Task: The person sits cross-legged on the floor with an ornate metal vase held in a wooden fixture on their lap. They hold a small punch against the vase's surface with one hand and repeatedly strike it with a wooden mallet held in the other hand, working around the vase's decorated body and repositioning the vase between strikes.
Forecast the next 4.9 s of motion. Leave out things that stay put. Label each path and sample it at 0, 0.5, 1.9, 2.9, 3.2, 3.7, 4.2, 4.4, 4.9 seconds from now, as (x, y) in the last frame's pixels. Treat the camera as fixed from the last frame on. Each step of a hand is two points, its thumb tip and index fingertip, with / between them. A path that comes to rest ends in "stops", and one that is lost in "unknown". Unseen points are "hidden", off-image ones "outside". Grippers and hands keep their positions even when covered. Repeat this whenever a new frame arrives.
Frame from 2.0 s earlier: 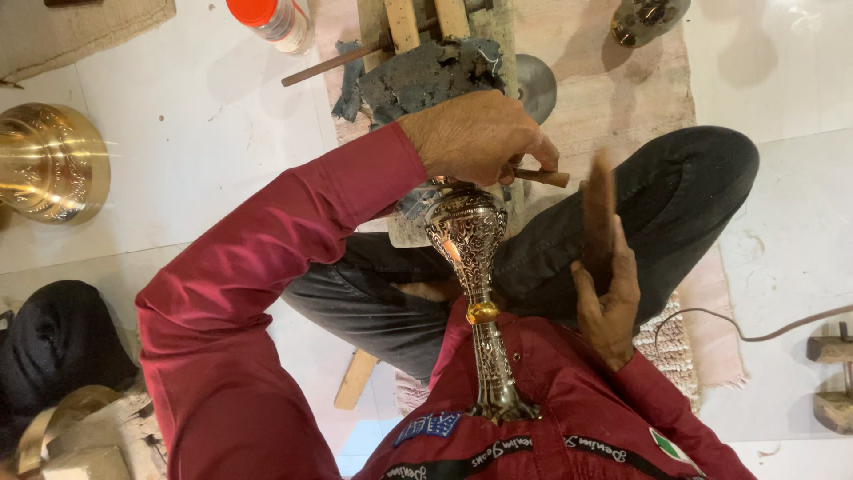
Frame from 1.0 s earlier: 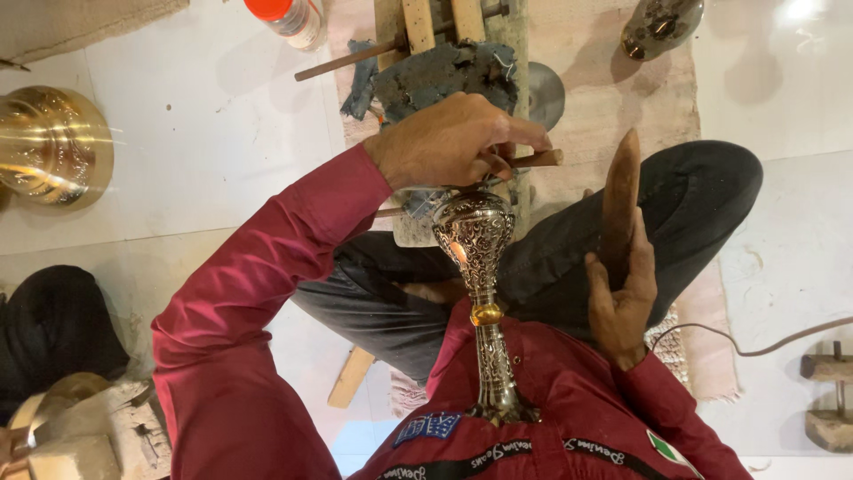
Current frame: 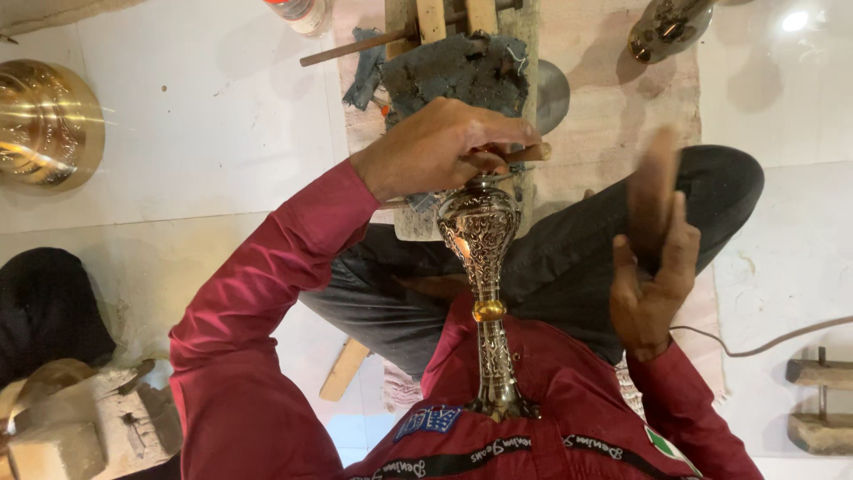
wooden mallet stick: (652, 200) (597, 177) (616, 145) (618, 142) (691, 146) (630, 162) (614, 165) (615, 165) (622, 171)
small punch: (522, 155) (513, 157) (493, 149) (473, 130) (527, 138) (532, 144) (526, 148) (528, 148) (533, 148)
left hand: (503, 163)/(542, 132) (497, 169)/(525, 152) (478, 160)/(495, 131) (477, 150)/(478, 124) (503, 155)/(540, 117) (512, 159)/(547, 119) (509, 163)/(535, 124) (513, 160)/(543, 130) (506, 160)/(547, 129)
right hand: (624, 242)/(674, 199) (643, 225)/(642, 190) (664, 198)/(661, 135) (650, 192)/(659, 133) (643, 207)/(678, 157) (649, 207)/(665, 154) (648, 214)/(653, 159) (642, 209)/(649, 159) (640, 215)/(656, 162)

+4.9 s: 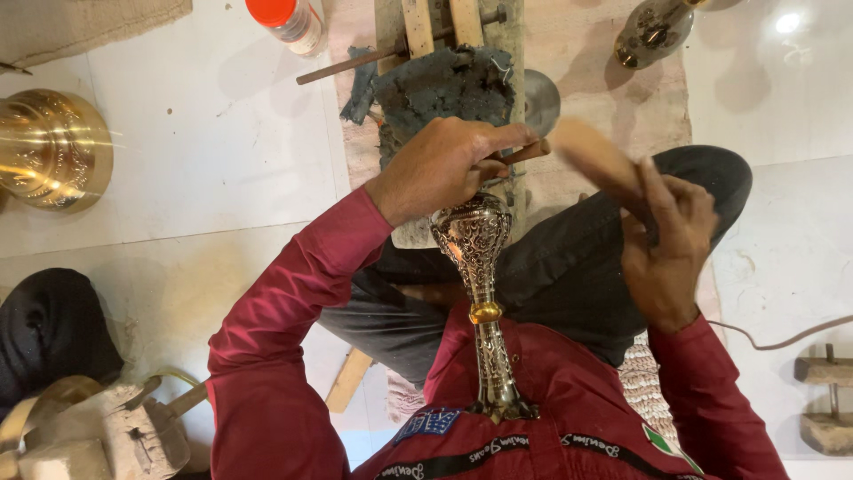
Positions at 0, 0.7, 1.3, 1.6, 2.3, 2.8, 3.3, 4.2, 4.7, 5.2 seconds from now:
wooden mallet stick: (613, 173) (662, 171) (619, 178) (609, 175) (602, 145) (602, 149) (608, 148) (619, 147) (600, 154) (590, 129)
small punch: (524, 153) (524, 156) (527, 157) (525, 157) (489, 156) (493, 154) (497, 152) (503, 152) (492, 150) (476, 150)
left hand: (498, 166)/(536, 134) (504, 170)/(538, 140) (503, 163)/(545, 143) (489, 166)/(541, 137) (474, 167)/(490, 136) (483, 173)/(492, 140) (489, 171)/(496, 133) (489, 172)/(507, 129) (482, 170)/(494, 134) (474, 171)/(475, 142)
right hand: (634, 215)/(645, 162) (632, 212)/(682, 165) (631, 224)/(646, 179) (619, 229)/(635, 172) (652, 180)/(630, 131) (652, 168)/(618, 131) (643, 188)/(642, 134) (647, 188)/(658, 136) (639, 199)/(630, 142) (646, 163)/(622, 102)

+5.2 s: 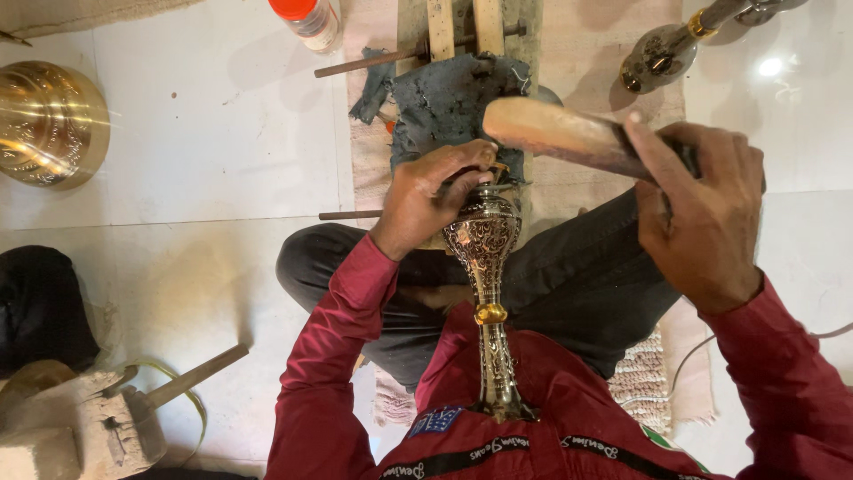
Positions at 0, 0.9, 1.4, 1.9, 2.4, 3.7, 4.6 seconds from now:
left hand: (482, 177)/(486, 148) (487, 177)/(495, 139) (493, 179)/(504, 149) (491, 178)/(504, 140) (485, 178)/(497, 150) (478, 177)/(478, 151) (480, 179)/(482, 142)
right hand: (651, 181)/(634, 120) (638, 181)/(631, 136) (646, 175)/(618, 136) (646, 186)/(643, 141) (639, 196)/(626, 146) (624, 180)/(615, 118) (624, 181)/(627, 118)

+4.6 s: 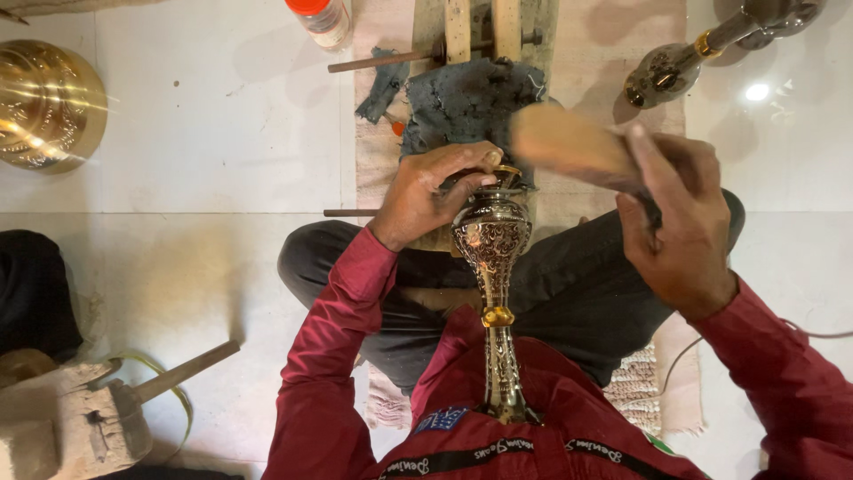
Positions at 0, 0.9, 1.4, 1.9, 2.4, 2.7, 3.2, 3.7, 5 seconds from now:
wooden mallet stick: (606, 156) (581, 143) (607, 148) (573, 152) (584, 158) (609, 162) (610, 178) (682, 128) (820, 234)
small punch: (490, 160) hidden hidden hidden hidden hidden (470, 169) (402, 204) hidden
left hand: (487, 183)/(491, 148) (476, 184)/(471, 167) (473, 181)/(472, 163) (474, 182)/(473, 158) (471, 180)/(473, 155) (472, 184)/(474, 160) (469, 184)/(470, 163) (410, 209)/(395, 196) (502, 339)/(505, 340)
right hand: (631, 192)/(640, 131) (623, 168)/(590, 120) (646, 171)/(581, 138) (616, 169)/(592, 119) (628, 176)/(599, 137) (645, 183)/(594, 143) (650, 217)/(624, 173) (590, 172)/(589, 178) outside/(852, 184)

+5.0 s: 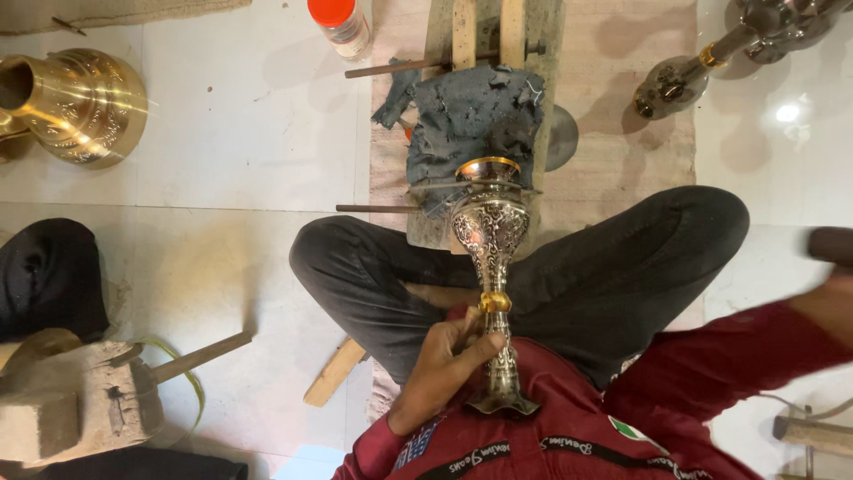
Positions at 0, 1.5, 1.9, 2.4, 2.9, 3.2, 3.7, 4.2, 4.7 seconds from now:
wooden mallet stick: (832, 245) (655, 139) (642, 161) (643, 181) (637, 164) (661, 147) (641, 152) (643, 127) (640, 144)
small punch: hidden (532, 164) (535, 168) (525, 171) (518, 162) (520, 161) (512, 161) (506, 165) (499, 158)
left hand: (501, 337)/(506, 339) (503, 175)/(539, 153) (509, 185)/(546, 158) (513, 185)/(541, 157) (494, 177)/(529, 141) (496, 177)/(525, 145) (493, 176)/(517, 149) (490, 181)/(509, 151) (486, 173)/(497, 150)
right hand: outside (657, 188)/(681, 133) (654, 196)/(681, 144) (664, 195)/(661, 166) (655, 199)/(659, 139) (656, 170)/(683, 117) (666, 171)/(641, 128) (646, 160)/(663, 96) (657, 162)/(624, 120)

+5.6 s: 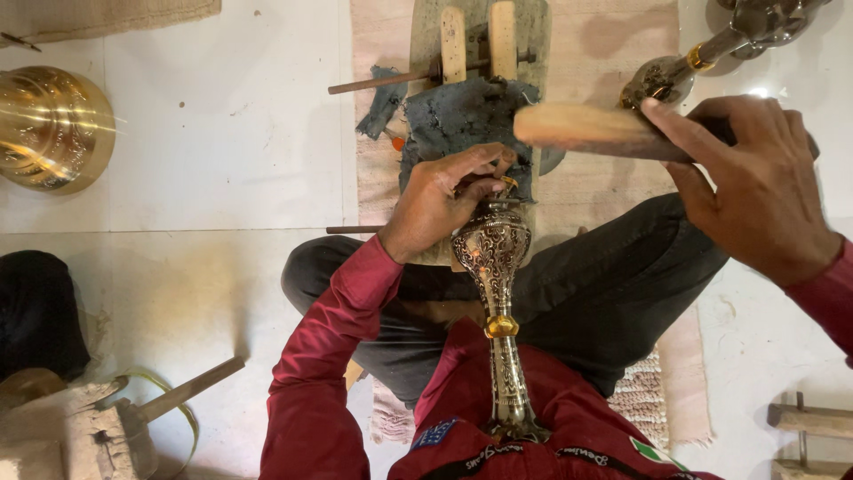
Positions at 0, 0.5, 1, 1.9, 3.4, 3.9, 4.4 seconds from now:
wooden mallet stick: (646, 135) (645, 139) (634, 129) (659, 120) (636, 121) (621, 119) (623, 110)
small punch: (504, 163) (500, 168) (508, 162) (510, 161) (488, 169) (490, 163) (494, 161)
right hand: (670, 167)/(658, 104) (656, 164)/(643, 114) (653, 162)/(658, 102) (657, 168)/(663, 109) (644, 141)/(617, 101) (647, 143)/(624, 96) (639, 146)/(641, 82)

